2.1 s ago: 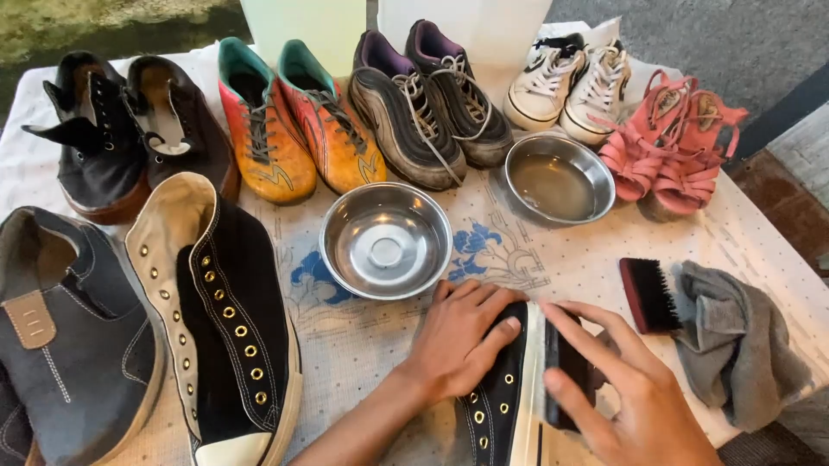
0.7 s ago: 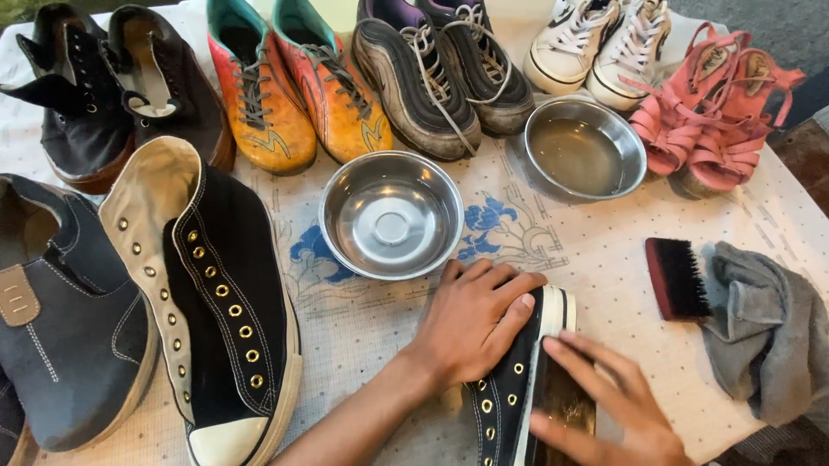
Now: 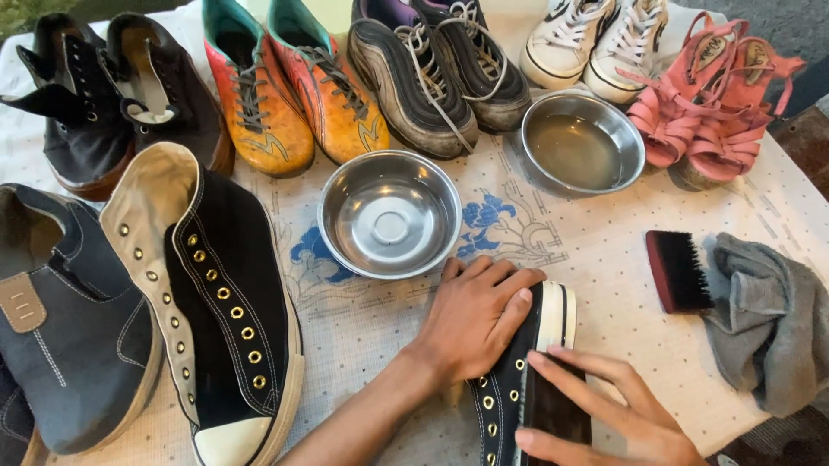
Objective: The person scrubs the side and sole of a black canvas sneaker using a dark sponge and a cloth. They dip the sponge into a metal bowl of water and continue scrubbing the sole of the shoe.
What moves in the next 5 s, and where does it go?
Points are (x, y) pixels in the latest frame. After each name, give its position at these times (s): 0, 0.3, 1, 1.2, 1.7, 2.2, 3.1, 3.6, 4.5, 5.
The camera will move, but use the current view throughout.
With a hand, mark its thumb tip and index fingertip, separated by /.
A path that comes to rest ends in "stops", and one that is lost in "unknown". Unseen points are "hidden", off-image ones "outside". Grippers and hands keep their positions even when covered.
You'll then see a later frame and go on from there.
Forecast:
dark scrubbing sponge: (557, 412) (561, 412) (550, 437) (564, 384) (554, 419) (558, 395) (560, 403) (564, 390) (563, 341) (545, 418)
black canvas high-top sneaker: (518, 375) (516, 376) (516, 378) (512, 385) (513, 387) (509, 388) (513, 386) (513, 389) (511, 403) (504, 423)
right hand: (537, 455)/(501, 432) outside/(515, 439) outside/(490, 456) (545, 461)/(533, 388) outside/(521, 424) (538, 465)/(523, 395) outside/(528, 407) (550, 465)/(537, 388) (550, 407)/(540, 340) outside/(491, 419)

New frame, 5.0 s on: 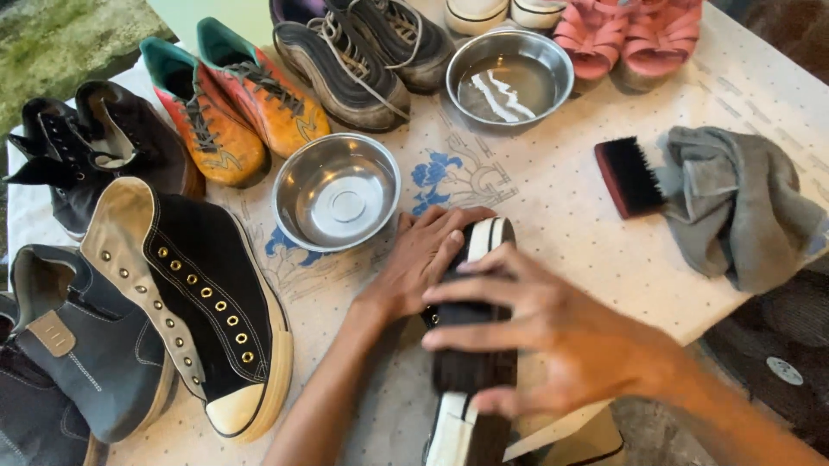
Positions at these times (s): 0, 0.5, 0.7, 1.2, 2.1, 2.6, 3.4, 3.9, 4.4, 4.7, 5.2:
dark scrubbing sponge: (474, 334) (492, 314) (480, 362) (504, 308) (521, 313) (501, 377) (473, 340) (492, 330) (478, 344) (491, 300) (499, 316)
right hand: (473, 413)/(425, 345) (488, 379)/(449, 319) (487, 427)/(436, 373) (502, 365)/(472, 309) (516, 356)/(489, 311) (501, 438)/(471, 377) (481, 404)/(440, 346) (506, 385)/(453, 336) (492, 403)/(443, 352) (500, 359)/(463, 306) (510, 378)/(476, 322)

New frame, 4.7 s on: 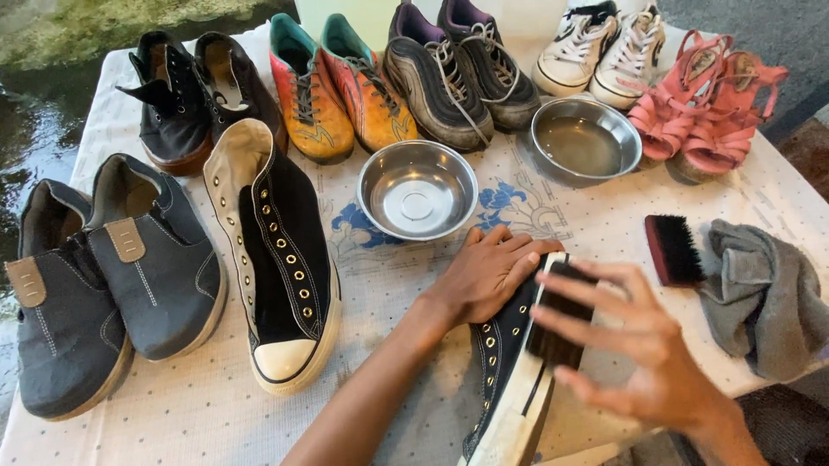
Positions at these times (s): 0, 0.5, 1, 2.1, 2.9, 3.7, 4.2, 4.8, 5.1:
dark scrubbing sponge: (561, 315) (565, 331) (581, 275) (583, 297) (584, 304) (592, 231) (578, 242) (576, 246) (572, 246)
left hand: (533, 255)/(559, 250) (537, 257)/(560, 252) (538, 255)/(559, 244) (536, 254)/(560, 249) (537, 257)/(561, 251) (537, 256)/(548, 261) (537, 255)/(538, 272) (539, 256)/(541, 272) (539, 253)/(533, 275)
right hand: (555, 371)/(537, 313) (562, 391)/(542, 331) (565, 326)/(562, 275) (568, 351)/(558, 292) (578, 347)/(555, 302) (579, 268)/(567, 228) (570, 280)/(547, 237) (574, 270)/(549, 233) (570, 279)/(545, 246)

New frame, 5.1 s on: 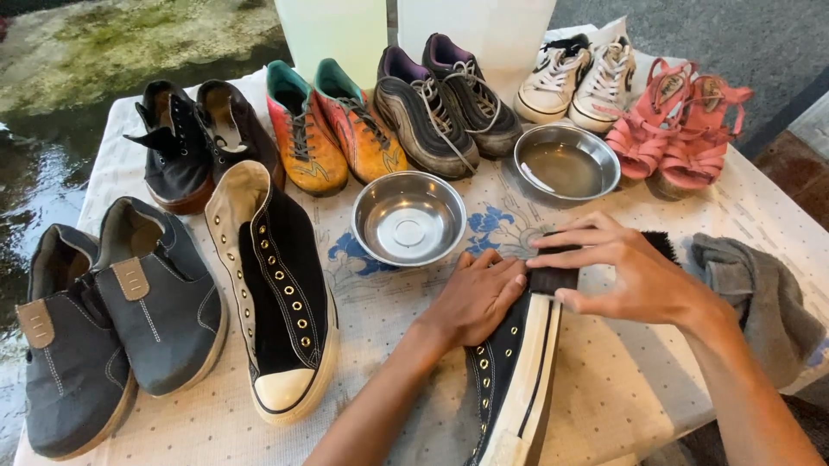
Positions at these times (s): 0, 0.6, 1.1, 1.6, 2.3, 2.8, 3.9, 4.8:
dark scrubbing sponge: (556, 265) (576, 271) (586, 269) (594, 258) (590, 268) (589, 255) (571, 275) (407, 219)
left hand: (524, 273)/(521, 294) (526, 275)/(541, 271) (524, 275)/(544, 269) (526, 276)/(545, 269) (523, 275)/(545, 267) (524, 275)/(545, 261) (526, 274)/(545, 257) (525, 282)/(522, 291)
right hand: (555, 297)/(531, 266) (575, 311)/(549, 270) (575, 314)/(560, 265) (576, 298)/(564, 251) (584, 304)/(565, 265) (577, 291)/(562, 250) (561, 318)/(554, 260) (405, 244)/(393, 200)

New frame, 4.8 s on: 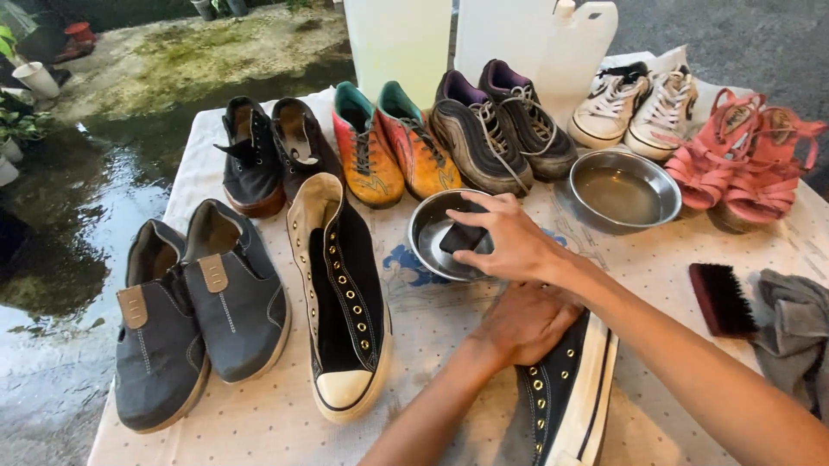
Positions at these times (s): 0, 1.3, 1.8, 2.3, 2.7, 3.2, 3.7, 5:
grey cloth: (793, 337) outside (671, 318) (642, 326) (611, 393) (623, 431) (653, 332) (657, 327)
black canvas high-top sneaker: (565, 391) (568, 390) (581, 393) (569, 401) (561, 409) (569, 403) stops
left hand: (577, 306)/(572, 315) (592, 312)/(605, 279) (597, 314)/(596, 261) (582, 306)/(580, 254) stops
right hand: (459, 259)/(449, 217) outside (668, 307)/(650, 293) (634, 339)/(611, 311) (620, 421)/(580, 397) (678, 434)/(602, 436) (622, 335)/(610, 305) (616, 335)/(607, 308)

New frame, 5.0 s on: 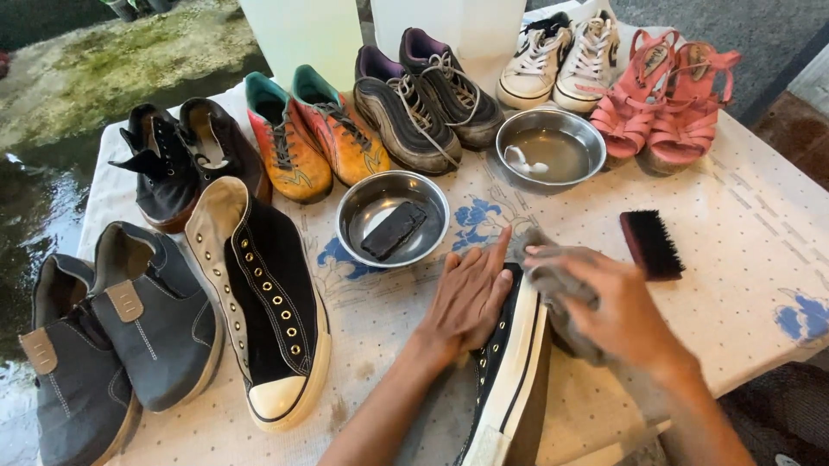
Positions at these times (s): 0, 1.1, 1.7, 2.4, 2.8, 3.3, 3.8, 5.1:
grey cloth: (554, 287) (590, 317) (570, 291) (579, 318) (574, 317) (582, 344) (581, 323) (580, 369)
left hand: (505, 269)/(505, 224) (504, 268)/(504, 223) (504, 267)/(505, 222) (511, 277)/(533, 263) (524, 289)/(542, 264) (526, 292)/(542, 265) (524, 288)/(542, 265) (532, 301)/(540, 265)
right hand: (542, 295)/(530, 270) (576, 329)/(569, 293) (563, 302)/(552, 288) (568, 317)/(571, 275) (557, 315)/(539, 288) (538, 367)/(528, 337) (552, 331)/(544, 306) (562, 401)/(541, 373)

